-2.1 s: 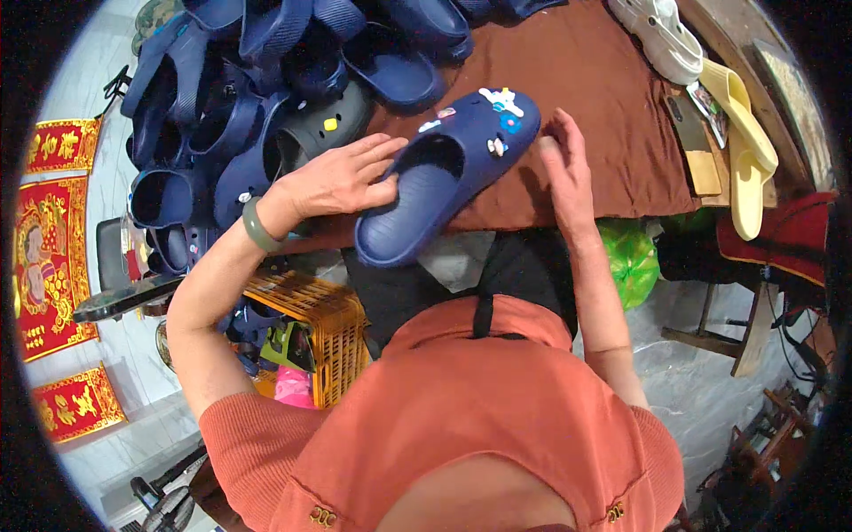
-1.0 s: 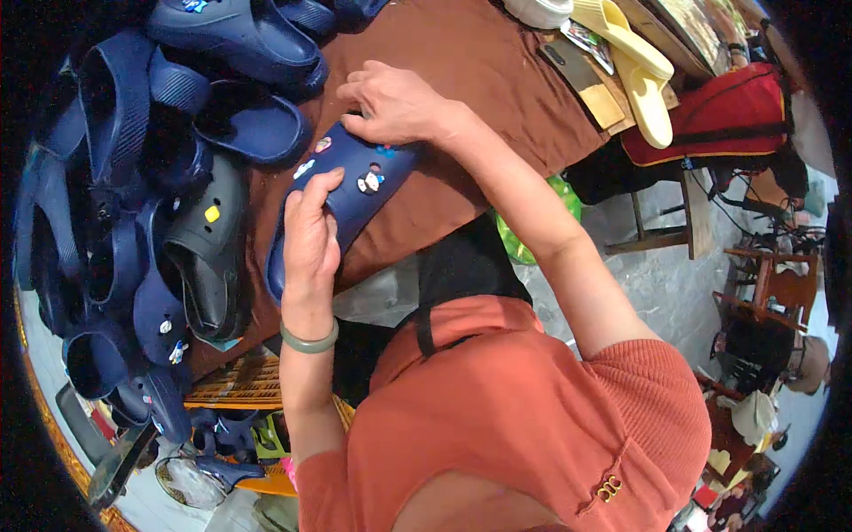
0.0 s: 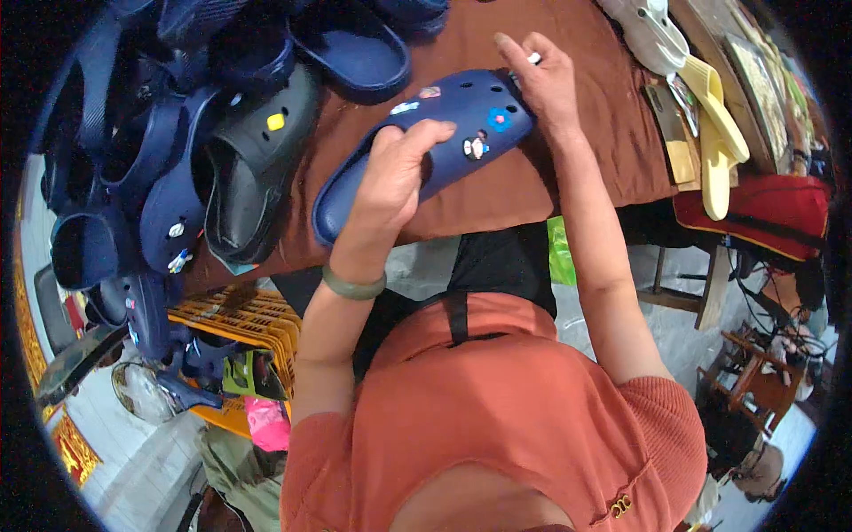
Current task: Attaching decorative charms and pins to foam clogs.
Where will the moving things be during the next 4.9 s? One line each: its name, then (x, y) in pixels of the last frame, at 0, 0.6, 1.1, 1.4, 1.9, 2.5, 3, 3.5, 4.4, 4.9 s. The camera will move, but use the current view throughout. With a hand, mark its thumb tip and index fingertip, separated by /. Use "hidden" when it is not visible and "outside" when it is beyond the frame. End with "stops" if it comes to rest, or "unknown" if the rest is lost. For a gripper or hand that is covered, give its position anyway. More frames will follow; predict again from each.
navy foam clog: (429, 149) (414, 157) (414, 157) (414, 157) (414, 166) (416, 170) (417, 167) (420, 164) (424, 176) (429, 168)
white long-eared character charm: (534, 59) (543, 82) stops
blue flower charm: (499, 120) (499, 120) (489, 116) hidden hidden hidden hidden hidden (509, 87) (509, 87)
left hand: (448, 125)/(457, 117) (438, 119)/(451, 120) (439, 121)/(454, 121) (438, 120)/(455, 118) (489, 174)/(496, 149) (476, 161)/(485, 153) (467, 144)/(478, 144) (466, 140)/(477, 138) (460, 154)/(472, 148) (460, 150)/(474, 152)
right hand: (494, 43)/(518, 67) (504, 135)/(476, 83) (489, 117)/(470, 98) (494, 79)/(485, 71) (517, 56)/(519, 21) (455, 104)/(442, 92) (449, 94)/(447, 93) (448, 88)/(452, 84) (417, 113)/(411, 120) (412, 120)/(436, 112)

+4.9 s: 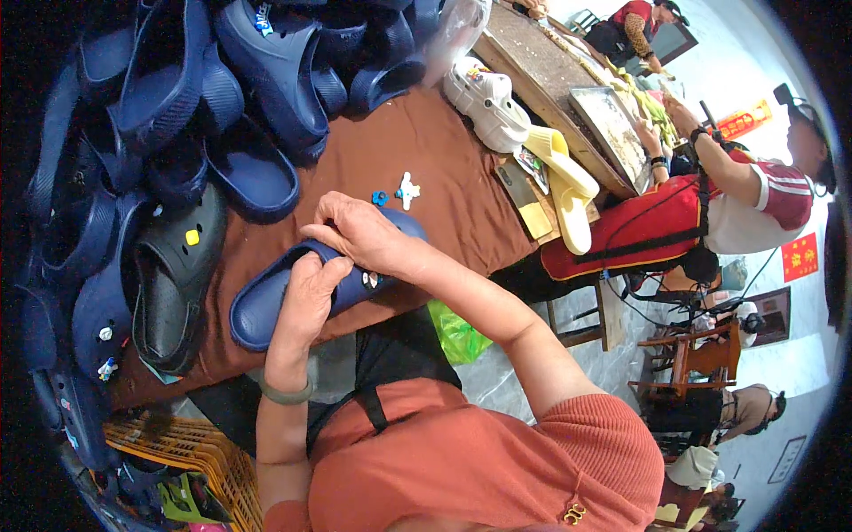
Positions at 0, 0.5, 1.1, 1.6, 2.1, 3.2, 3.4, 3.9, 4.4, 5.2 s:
navy foam clog: (324, 274) (330, 274) (326, 275) (329, 275) (316, 277) (312, 260) (309, 260) (317, 260) (314, 251) (313, 244)
left hand: (347, 255)/(358, 256) (345, 260)/(356, 256) (336, 261)/(342, 261) (355, 259)/(360, 263) (352, 254)/(355, 263) (333, 228)/(345, 236) (328, 229)/(339, 233) (339, 233)/(349, 238) (349, 215)/(357, 222) (360, 217)/(359, 232)
right hand: (306, 234)/(324, 225) (307, 232)/(333, 220) (313, 237)/(320, 230) (332, 225)/(334, 225) (365, 188)/(360, 190) (352, 266)/(337, 229) (346, 250)/(337, 228) (359, 242)/(350, 233) (370, 233)/(359, 214) (372, 215)/(364, 202)

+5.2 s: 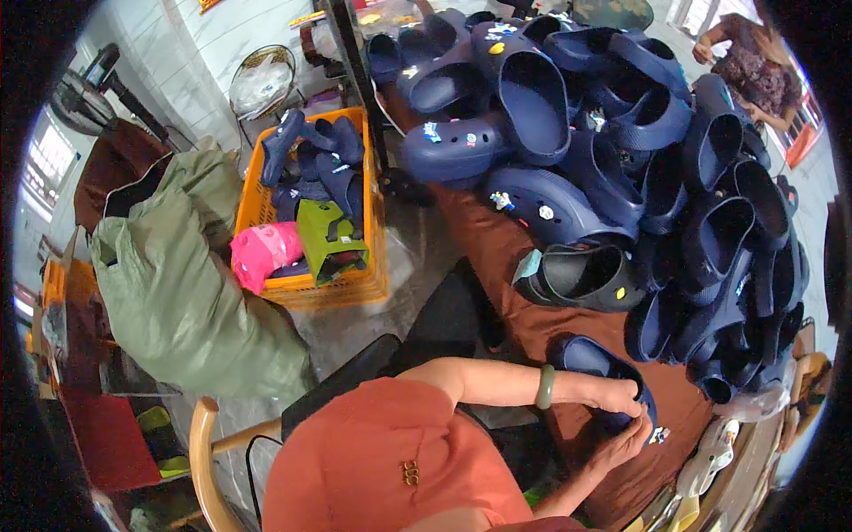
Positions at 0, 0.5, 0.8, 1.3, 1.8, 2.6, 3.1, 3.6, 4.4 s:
right hand: (641, 418)/(643, 408) (626, 427)/(637, 420) (624, 426)/(631, 422) (638, 442)/(634, 443) (654, 448)/(659, 443) unknown

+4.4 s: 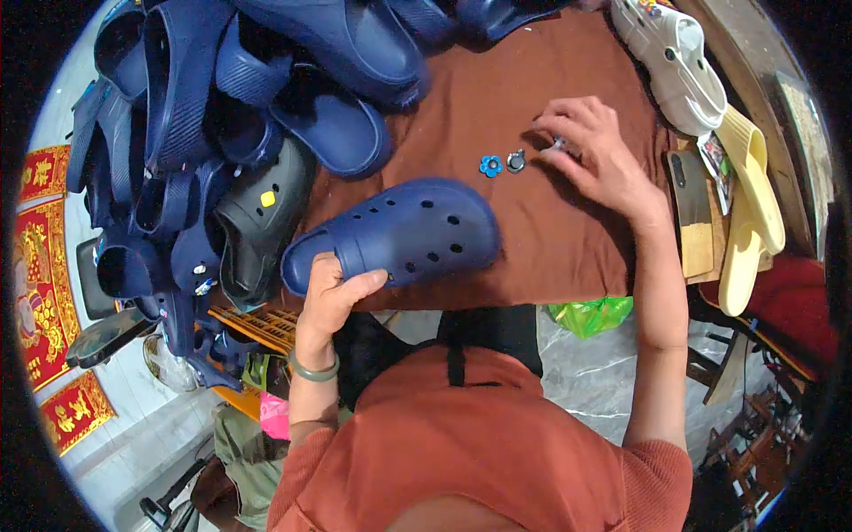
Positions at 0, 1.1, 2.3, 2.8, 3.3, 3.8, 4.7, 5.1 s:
navy foam clog: (393, 237) (393, 237) (390, 236) (385, 242) (404, 246) (391, 259) stops
white long-eared character charm: (564, 133) (564, 133) hidden (558, 142) (560, 171) (539, 196) (547, 197) (504, 216)
blue flower charm: (491, 165) (507, 153) (531, 149) (554, 119) stops
left hand: (380, 271)/(387, 261) (373, 263)/(381, 252) (377, 261)/(385, 254) (383, 262)/(393, 248) (425, 255)/(450, 243) (425, 266)/(446, 237) (433, 255)/(453, 251) (433, 272)/(451, 240)
right hand: (551, 157)/(545, 127) (513, 165)/(516, 152) (537, 164)/(532, 141) (578, 156)/(570, 125) (568, 185)/(565, 163) (553, 160)/(548, 148) (544, 212)/(548, 190) (523, 247)/(514, 224)

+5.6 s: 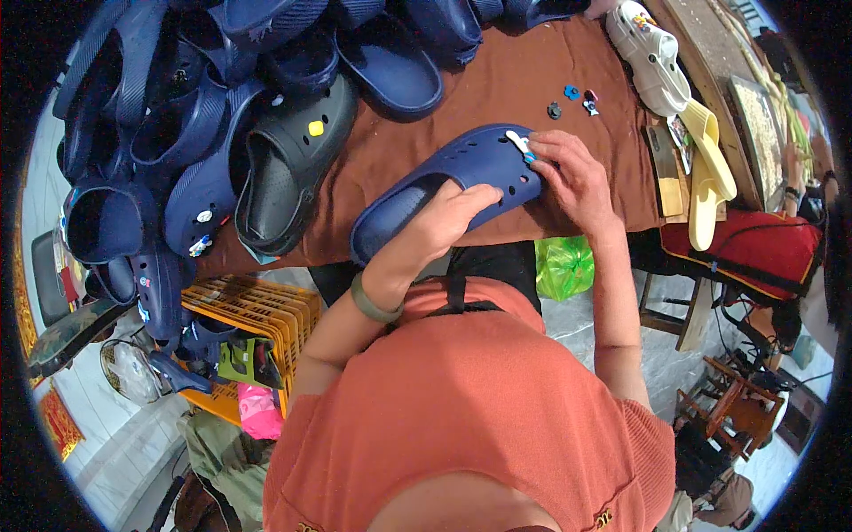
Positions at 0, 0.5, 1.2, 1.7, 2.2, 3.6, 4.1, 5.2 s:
navy foam clog: (450, 189) (461, 193) (469, 203) (466, 199) (464, 197) (464, 186) (464, 187) (443, 204)
white long-eared character charm: (520, 146) (535, 152) (550, 176) (552, 168) (547, 163) (551, 157) stops
blue flower charm: (571, 93) (571, 93) (571, 93) (571, 93) (571, 93) (571, 93) (574, 99) (481, 164)
left hand: (495, 196)/(506, 175) (504, 214)/(511, 193) (511, 243)/(517, 232) (504, 241)/(509, 226) (502, 239)/(508, 230) (489, 199)/(500, 175) (493, 198)/(502, 180) (510, 241)/(509, 200)
right hand: (540, 166)/(538, 148) (539, 169)/(537, 139) (535, 193)/(527, 139) (537, 183)/(527, 128) (530, 181)/(518, 129) (578, 97)/(584, 88) (568, 101)/(578, 87) (503, 171)/(497, 155)

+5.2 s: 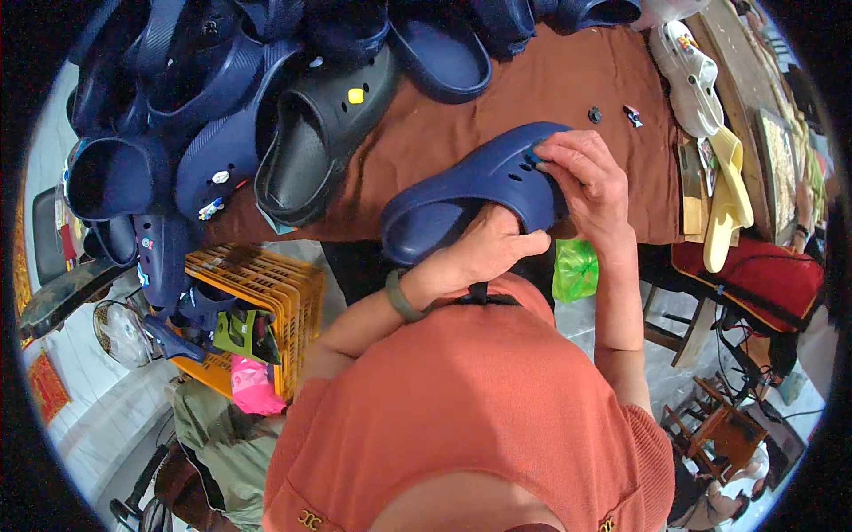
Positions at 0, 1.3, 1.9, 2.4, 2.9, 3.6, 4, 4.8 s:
navy foam clog: (482, 192) (483, 192) (490, 190) (488, 193) (485, 194) (502, 192) (502, 187) (492, 196)
blue flower charm: (532, 157) (518, 178) (513, 177) (514, 185) (504, 184) (526, 185) stops
small pale blue figure charm: (635, 121) (635, 121) (635, 121) (635, 121) (635, 121) hidden hidden (547, 173)
left hand: (545, 238)/(547, 196) (542, 245)/(546, 199) (542, 245)/(544, 200) (544, 243)/(549, 201) (515, 217)/(523, 202) (495, 200)/(507, 204) (484, 178)/(505, 175) (502, 201)/(515, 194)
right hand: (548, 167)/(546, 151) (539, 187)/(535, 174) (526, 190)/(526, 182) (522, 190)/(528, 181) (535, 202)/(528, 185) (626, 112)/(633, 102) (629, 120)/(632, 116) (556, 177)/(557, 167)

